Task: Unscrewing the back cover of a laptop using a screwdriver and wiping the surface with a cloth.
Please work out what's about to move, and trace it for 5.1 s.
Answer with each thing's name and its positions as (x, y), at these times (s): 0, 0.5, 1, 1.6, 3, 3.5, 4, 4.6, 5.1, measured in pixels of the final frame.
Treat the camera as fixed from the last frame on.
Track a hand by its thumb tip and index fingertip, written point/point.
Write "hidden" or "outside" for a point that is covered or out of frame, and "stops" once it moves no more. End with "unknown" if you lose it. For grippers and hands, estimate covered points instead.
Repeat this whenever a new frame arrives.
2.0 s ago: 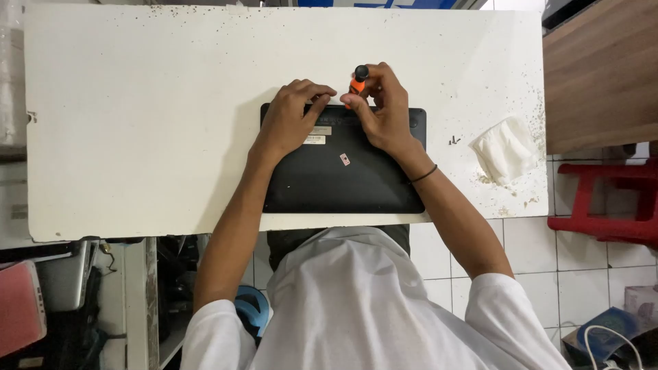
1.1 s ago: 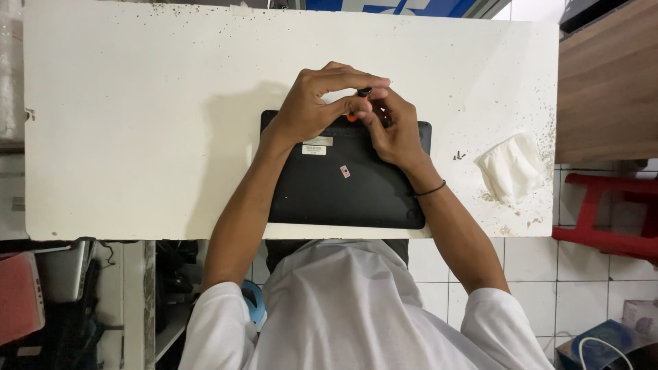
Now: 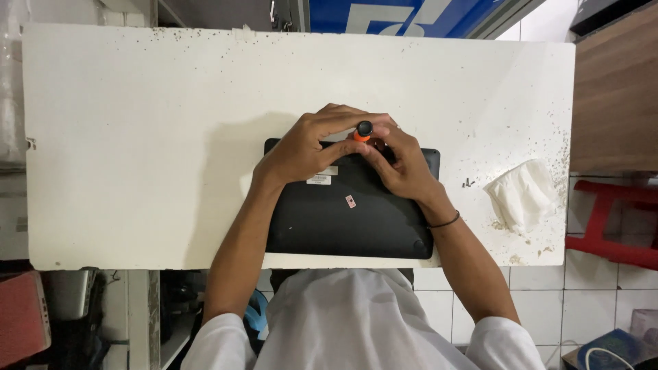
orange and black screwdriver: (361, 135) (368, 141) (371, 141) (366, 139) (369, 146) (371, 146) (364, 140) (366, 144) (372, 144)
left hand: (369, 149)/(382, 120) (368, 153)/(376, 132) (369, 158)/(377, 130) (363, 150)/(369, 131) (368, 157)/(372, 139) (366, 153)/(378, 135) (367, 154)/(377, 134) (371, 157)/(374, 137) (368, 153)/(382, 138)

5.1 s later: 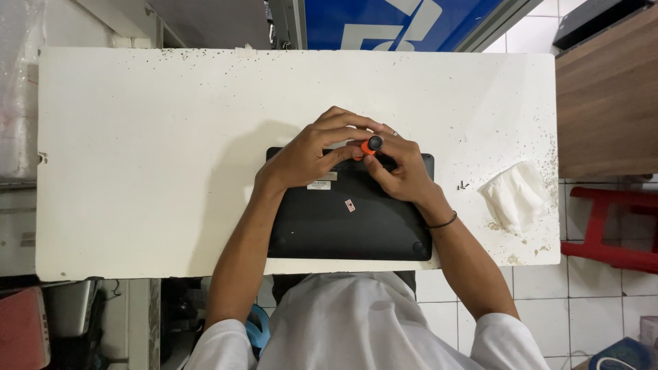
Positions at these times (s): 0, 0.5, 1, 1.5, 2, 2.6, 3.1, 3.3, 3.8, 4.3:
orange and black screwdriver: (369, 147) (367, 149) (365, 151) (354, 146) (358, 145) (369, 141) (379, 131) (383, 128) (390, 127) (491, 121)
left hand: (366, 154)/(379, 140) (366, 161)/(378, 141) (371, 165)/(382, 144) (373, 174)/(377, 144) (372, 173)/(372, 143) (354, 166)/(351, 139) (347, 164)/(348, 156) (349, 163)/(351, 159) (348, 160)/(347, 160) (398, 169)/(402, 173)
right hand: (361, 155)/(357, 155) (355, 160)/(354, 155) (356, 160)/(360, 148) (356, 158)/(354, 143) (349, 162)/(354, 146) (358, 155)/(353, 147) (372, 145)/(358, 134) (372, 145)/(360, 131) (381, 139)/(374, 125) (482, 125)/(506, 102)

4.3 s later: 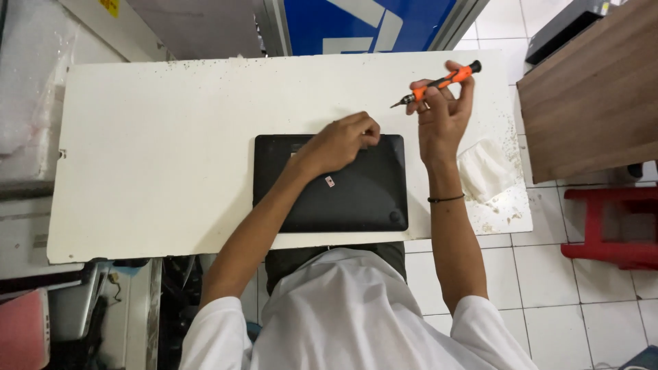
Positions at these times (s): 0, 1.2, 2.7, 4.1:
orange and black screwdriver: (437, 84) (481, 107) (284, 107) (266, 113)
tiny black screw: (393, 106) (436, 142) stops
left hand: (369, 140)/(373, 142) (340, 111)/(341, 110) (258, 117)/(264, 116) (275, 129)/(274, 116)
right hand: (430, 88)/(447, 68) (472, 103)/(520, 91) (280, 126)/(292, 83) (255, 112)/(255, 98)

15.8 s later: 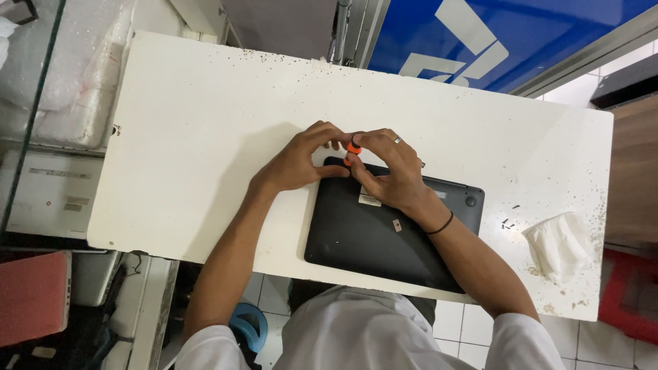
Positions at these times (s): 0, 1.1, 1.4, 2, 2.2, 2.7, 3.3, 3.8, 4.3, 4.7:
orange and black screwdriver: (353, 150) (362, 151) (428, 156) (566, 244) (583, 252) (584, 245) (588, 246) (460, 177) (360, 135) (360, 134)
left hand: (349, 175)/(354, 145) (351, 169)/(345, 166) (349, 160)/(348, 156) (503, 230)/(502, 226) (511, 227)/(511, 225) (515, 222)/(518, 218) (514, 214)/(522, 210) (346, 157)/(356, 153) (335, 176)/(339, 155) (340, 170)/(338, 152)
right hand: (349, 154)/(353, 139) (356, 153)/(370, 137) (433, 155)/(466, 137) (581, 244)/(625, 254) (588, 251)/(646, 275) (574, 242)/(640, 258) (573, 237)/(647, 261) (443, 175)/(500, 153) (349, 140)/(377, 115) (348, 145)/(380, 114)

